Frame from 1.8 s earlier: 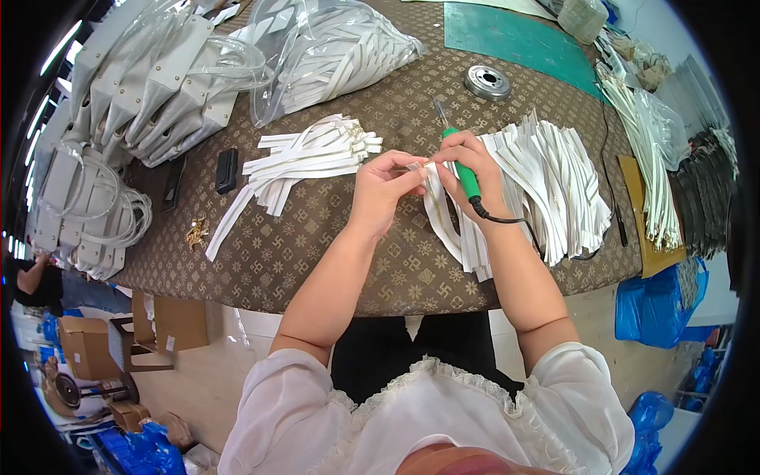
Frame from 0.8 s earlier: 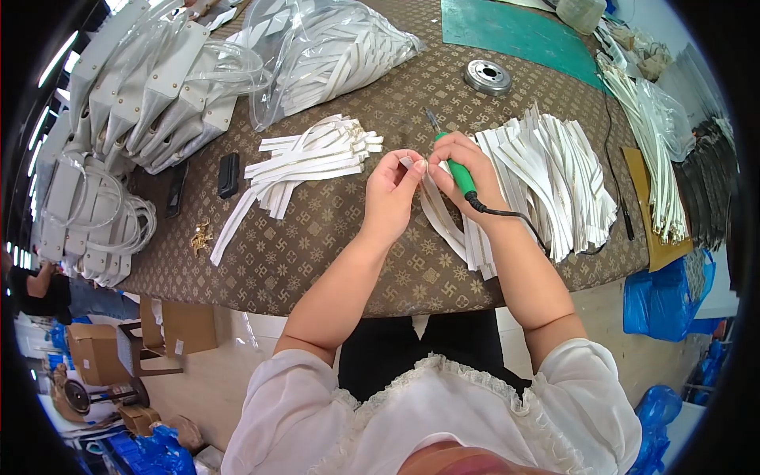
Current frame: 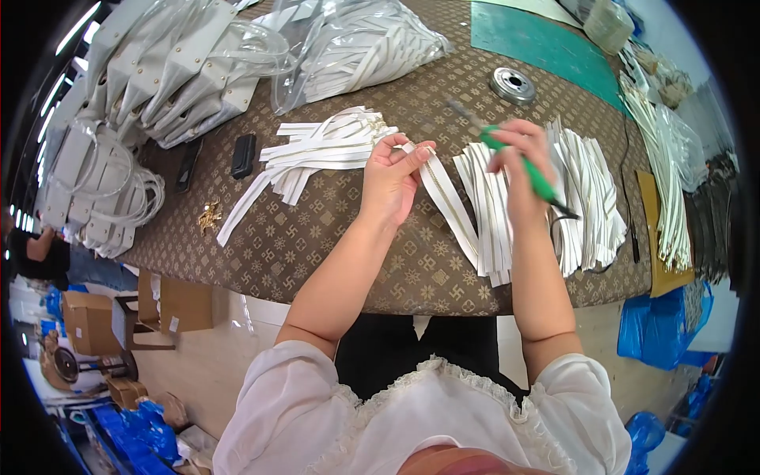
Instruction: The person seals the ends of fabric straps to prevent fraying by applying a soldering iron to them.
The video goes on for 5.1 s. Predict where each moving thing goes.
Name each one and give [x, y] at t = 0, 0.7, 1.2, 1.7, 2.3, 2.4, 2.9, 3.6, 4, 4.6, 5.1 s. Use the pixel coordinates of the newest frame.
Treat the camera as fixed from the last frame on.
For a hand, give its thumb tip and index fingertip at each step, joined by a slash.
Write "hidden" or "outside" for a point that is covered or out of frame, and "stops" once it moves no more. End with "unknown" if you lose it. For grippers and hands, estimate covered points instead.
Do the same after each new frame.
green-handled soldering iron: [511, 151] [533, 160] [527, 164] [527, 163] [529, 158] [535, 157] [533, 169] [530, 170] [533, 170] [528, 172] [524, 154]
left hand: [424, 152]/[406, 140] [418, 149]/[398, 139] [415, 146]/[395, 136] [411, 144]/[391, 138] [408, 143]/[388, 137] [405, 139]/[388, 127] [416, 147]/[411, 139] [419, 149]/[414, 140] [414, 146]/[411, 141] [416, 148]/[412, 143] [432, 153]/[422, 135]
right hand: [510, 148]/[500, 148] [574, 146]/[557, 156] [567, 152]/[550, 161] [567, 153]/[550, 161] [567, 146]/[552, 155] [572, 141]/[556, 152] [569, 155]/[554, 166] [564, 159]/[550, 169] [573, 163]/[555, 171] [564, 163]/[548, 172] [529, 155]/[521, 157]

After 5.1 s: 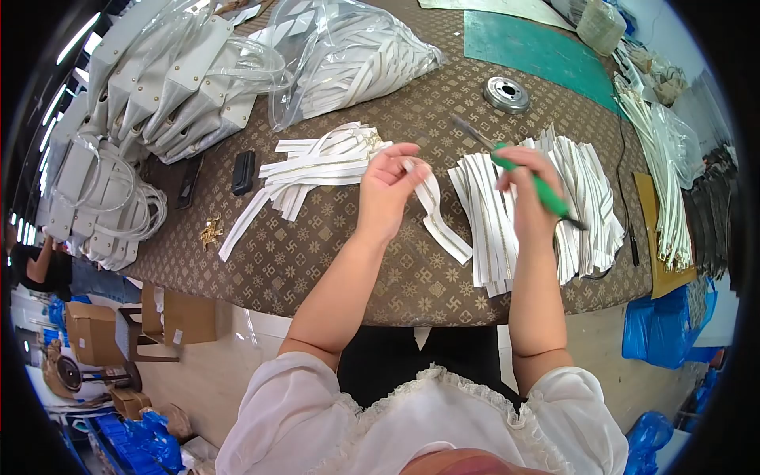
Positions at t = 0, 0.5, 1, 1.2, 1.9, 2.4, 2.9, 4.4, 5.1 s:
green-handled soldering iron: [514, 166] [482, 178] [474, 185] [473, 184] [472, 186] [476, 185] [477, 183] [479, 184] [502, 175]
white zipper strap: [432, 216] [439, 225] [444, 223] [444, 224] [436, 227] [434, 227] [434, 228] [430, 234] [436, 191]
left hand: [424, 169]/[414, 150] [455, 197]/[442, 166] [444, 193]/[449, 174] [438, 189]/[446, 183] [435, 188]/[440, 180] [439, 188]/[442, 181] [441, 189]/[442, 182] [436, 194]/[436, 189] [414, 182]/[414, 170]
right hand: [519, 167]/[511, 169] [463, 185]/[464, 179] [458, 193]/[460, 189] [458, 195]/[460, 190] [451, 194]/[457, 193] [452, 193]/[460, 191] [455, 191]/[462, 186] [458, 193]/[463, 188] [484, 185]/[489, 181]

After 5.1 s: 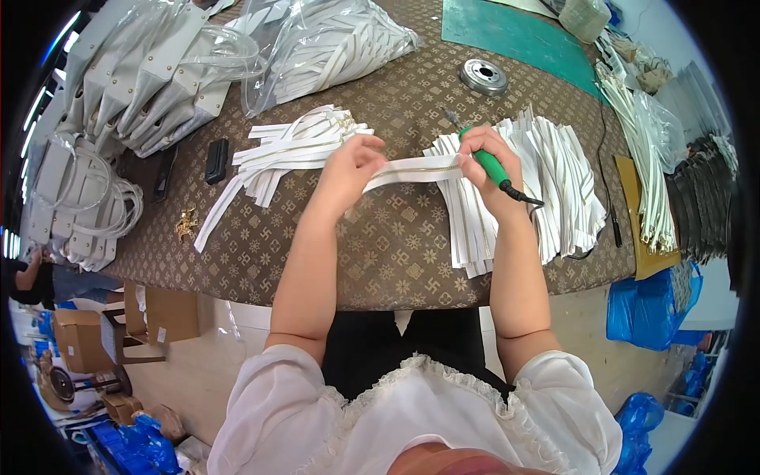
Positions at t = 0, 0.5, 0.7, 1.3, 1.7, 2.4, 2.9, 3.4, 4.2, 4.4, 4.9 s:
green-handled soldering iron: [479, 152] [456, 155] [452, 159] [461, 155] [530, 156] [498, 168] [498, 168] [526, 150] [509, 152] stops
white zipper strap: [410, 170] [394, 166] [383, 168] [353, 152] [365, 152] [391, 170] [392, 171] [359, 147] [357, 155] stops
left hand: [388, 162]/[388, 150] [424, 161]/[420, 141] [422, 167]/[406, 143] [397, 150]/[382, 136] [403, 172]/[396, 157] [425, 213]/[420, 192] [425, 215]/[418, 193] [409, 172]/[397, 153] [412, 166]/[402, 160] stops
right hand: [460, 163]/[465, 159] [438, 164]/[444, 158] [432, 166]/[438, 160] [443, 153]/[443, 146] [557, 133]/[544, 137] [512, 134]/[506, 149] [511, 135]/[505, 149] [552, 127]/[541, 135] [542, 131]/[530, 138] [541, 131]/[529, 137] [548, 132]/[536, 141]

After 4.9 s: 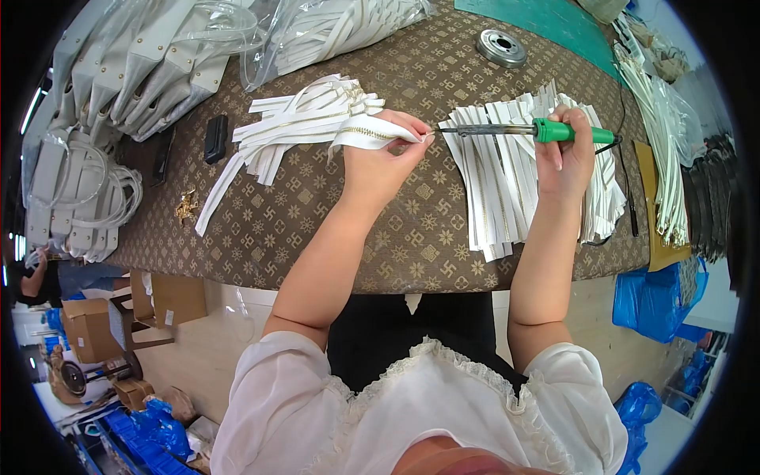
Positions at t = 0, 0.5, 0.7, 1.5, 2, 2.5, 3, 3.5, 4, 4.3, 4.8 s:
green-handled soldering iron: [541, 131] [537, 132] [539, 132] [535, 132] [557, 124] [556, 117] [562, 107] [487, 124] [486, 127] stops
white zipper strap: [362, 132] [367, 136] [366, 135] [369, 143] [281, 115] stops
white zipper strap: hidden hidden hidden hidden [467, 184] [467, 184] [467, 179] [445, 190] stops
left hand: [430, 138]/[419, 135] [430, 141]/[422, 141] [427, 143]/[417, 143] [426, 139]/[416, 143] [331, 93]/[324, 97] [424, 119]/[423, 118] [458, 131]/[450, 122] [443, 141]/[444, 130] [449, 143]/[447, 137] [450, 154]/[448, 147] [448, 158]/[448, 149]
right hand: [580, 112]/[566, 121] [575, 110]/[560, 118] [579, 112]/[565, 120] [575, 111]/[560, 119] [588, 113]/[579, 118] [591, 114]/[578, 117] [581, 108]/[568, 104] [461, 136]/[465, 127] [462, 142]/[465, 134] stops

